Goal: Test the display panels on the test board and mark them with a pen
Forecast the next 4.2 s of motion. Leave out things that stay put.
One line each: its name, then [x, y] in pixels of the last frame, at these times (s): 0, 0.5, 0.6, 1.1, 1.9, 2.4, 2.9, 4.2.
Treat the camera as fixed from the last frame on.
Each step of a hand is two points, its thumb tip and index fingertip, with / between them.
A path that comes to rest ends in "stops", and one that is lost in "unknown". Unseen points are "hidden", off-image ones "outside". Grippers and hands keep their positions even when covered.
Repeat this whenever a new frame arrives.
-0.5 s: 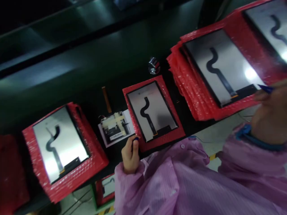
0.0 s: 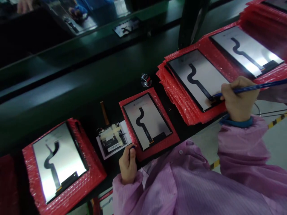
blue pen: [251, 88] [223, 131] [194, 131] [184, 134] [159, 99] stops
blue pen cap: [143, 151] [155, 153] [164, 152] [161, 152] hidden hidden hidden hidden
orange flex cable: [104, 113] [104, 113] [104, 113] [104, 113] [104, 113] [83, 115] [102, 116] hidden
right hand: [220, 85]/[228, 94] [197, 133]/[193, 134] [180, 131]/[177, 145] [161, 138]/[153, 141] [148, 110]/[150, 96] [140, 126]/[135, 109] [129, 123]/[130, 100] [129, 123]/[132, 125]

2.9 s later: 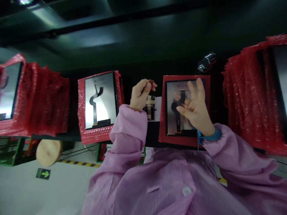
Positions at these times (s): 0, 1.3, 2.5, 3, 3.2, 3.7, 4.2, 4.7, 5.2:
display panel with black flex cable: [184, 108] [184, 108] [184, 108] [184, 108] [184, 108] [188, 108] [160, 107] [151, 106] [169, 94]
orange flex cable: [152, 84] hidden [153, 99] [153, 99] [153, 99] [153, 99] hidden hidden hidden
left hand: [151, 81]/[156, 86] [164, 102]/[163, 106] [150, 118]/[151, 112] [155, 119]/[153, 110] [158, 123]/[159, 113] [170, 134]/[170, 124] [153, 111]/[154, 91] [133, 105]/[140, 90] [140, 104]/[159, 90]
right hand: [177, 106]/[186, 80] [168, 103]/[168, 107] [197, 117]/[195, 110] [200, 125]/[202, 116] [200, 129]/[201, 120] [213, 128]/[211, 116] [175, 158]/[173, 124] [164, 136]/[161, 115] [185, 126]/[182, 107]

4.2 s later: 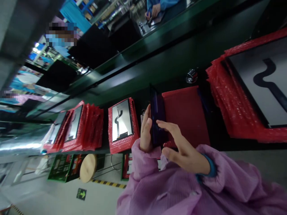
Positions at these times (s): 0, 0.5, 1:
display panel with black flex cable: [157, 116] [153, 116] [166, 106]
left hand: [149, 118]/[150, 106] [138, 117]/[143, 107] [145, 116]/[158, 104]
right hand: [163, 146]/[160, 124] [160, 135]/[159, 121] [175, 126]/[173, 113]

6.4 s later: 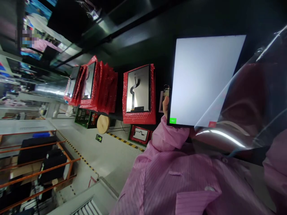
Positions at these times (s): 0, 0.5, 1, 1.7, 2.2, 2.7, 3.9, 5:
display panel with black flex cable: hidden [206, 82] [229, 87] [230, 85] [247, 100] [225, 102] stops

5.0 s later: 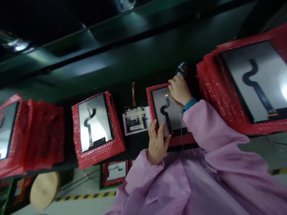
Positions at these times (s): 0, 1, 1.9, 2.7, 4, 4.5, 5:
display panel with black flex cable: [170, 110] [124, 108] [95, 120] stops
red bubble wrap sleeve: [171, 115] [124, 111] [97, 124] stops
display panel with black flex cable: [257, 81] [257, 81] [257, 81] [257, 81] [175, 105] stops
red bubble wrap sleeve: [256, 85] [256, 85] [256, 85] [259, 94] [176, 107] [175, 109] [175, 106]
left hand: [170, 135]/[165, 123] [116, 122]/[111, 121] [94, 134]/[87, 129] [258, 123]/[235, 105] [157, 121]/[164, 117] [163, 131]/[157, 120] [157, 129]/[158, 123]
right hand: [170, 85]/[168, 83] [170, 84]/[166, 77] [222, 122]/[226, 109] [246, 132]/[257, 131] [194, 118]/[192, 110] [190, 119]/[190, 112] [164, 110]/[165, 92]

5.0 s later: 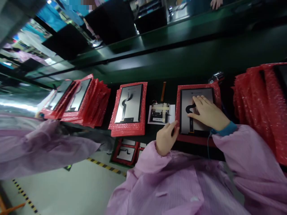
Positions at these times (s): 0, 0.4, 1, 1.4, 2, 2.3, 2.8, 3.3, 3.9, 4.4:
orange flex cable: [163, 91] [163, 91] [166, 88] [173, 99] [176, 105] hidden hidden hidden [168, 103] [168, 103]
left hand: [177, 127]/[179, 122] [168, 96]/[163, 89] [165, 88]/[165, 90] [173, 98]/[172, 99] [175, 105]/[175, 107] [176, 106]/[176, 109] [176, 106]/[176, 109] [177, 107]/[177, 109] [160, 103]/[163, 103] [168, 122]/[167, 116]
right hand: [188, 113]/[193, 97] [188, 113]/[192, 97] [195, 97]/[187, 95] [182, 103]/[185, 111] [181, 107]/[180, 110] [181, 107]/[179, 110] [181, 108]/[179, 110] [180, 109]/[178, 111] [190, 107]/[187, 101] [211, 130]/[212, 122]

